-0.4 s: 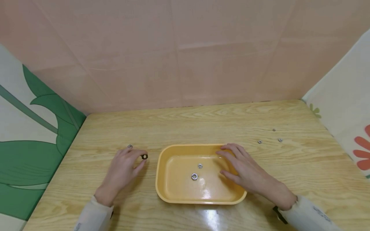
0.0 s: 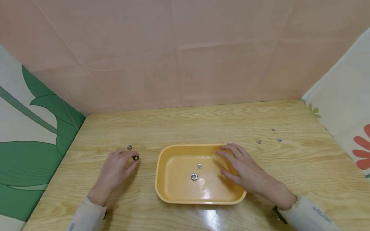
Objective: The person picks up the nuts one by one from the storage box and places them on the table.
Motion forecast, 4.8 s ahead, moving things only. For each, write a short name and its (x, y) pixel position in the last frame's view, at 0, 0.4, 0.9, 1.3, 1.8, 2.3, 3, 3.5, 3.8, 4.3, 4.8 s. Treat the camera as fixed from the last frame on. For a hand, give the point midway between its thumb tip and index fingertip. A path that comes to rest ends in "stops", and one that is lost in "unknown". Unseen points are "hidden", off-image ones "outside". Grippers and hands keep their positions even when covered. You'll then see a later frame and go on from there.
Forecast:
black hex nut: (136, 158) (130, 159) (123, 161) (119, 162) stops
left hand: (145, 159) (139, 159) (131, 162) (127, 163) (126, 163) (128, 159) (144, 154) (161, 154) (168, 155) (172, 157) (179, 157)

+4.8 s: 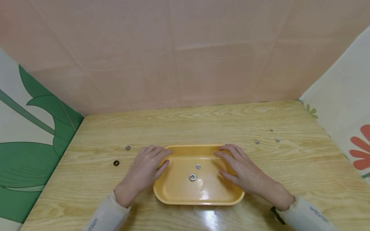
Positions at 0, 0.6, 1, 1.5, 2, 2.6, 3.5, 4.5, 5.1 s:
left hand: (177, 158) (185, 157) (190, 158) (196, 160) (201, 162) (204, 162) (206, 170) (205, 169) (201, 170)

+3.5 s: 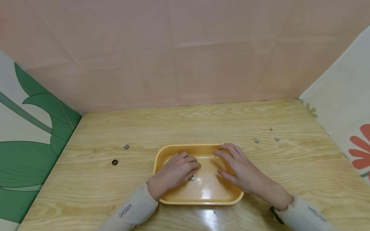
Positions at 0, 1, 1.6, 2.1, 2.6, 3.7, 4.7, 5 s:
small silver hex nut: (198, 167) (196, 166) (194, 166) (195, 166) (195, 166) (182, 154) (163, 138) hidden
left hand: (205, 169) (204, 168) (200, 169) (201, 167) (202, 166) (192, 155) (172, 139) unknown

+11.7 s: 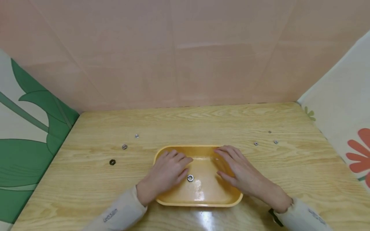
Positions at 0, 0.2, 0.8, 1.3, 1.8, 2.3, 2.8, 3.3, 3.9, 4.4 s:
large silver hex nut: (190, 178) (190, 178) (191, 178) (191, 178) (193, 174) (193, 170) (192, 168) (187, 165) (178, 158) (164, 149)
left hand: (197, 165) (199, 166) (201, 177) (199, 180) (201, 175) (202, 171) (201, 169) (197, 166) (188, 160) (174, 151)

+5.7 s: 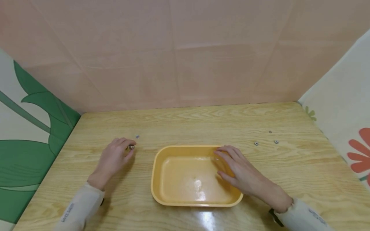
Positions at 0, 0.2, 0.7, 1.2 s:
large silver hex nut: (131, 147) (126, 147) (116, 148) hidden
left hand: (141, 147) (137, 148) (125, 148) unknown

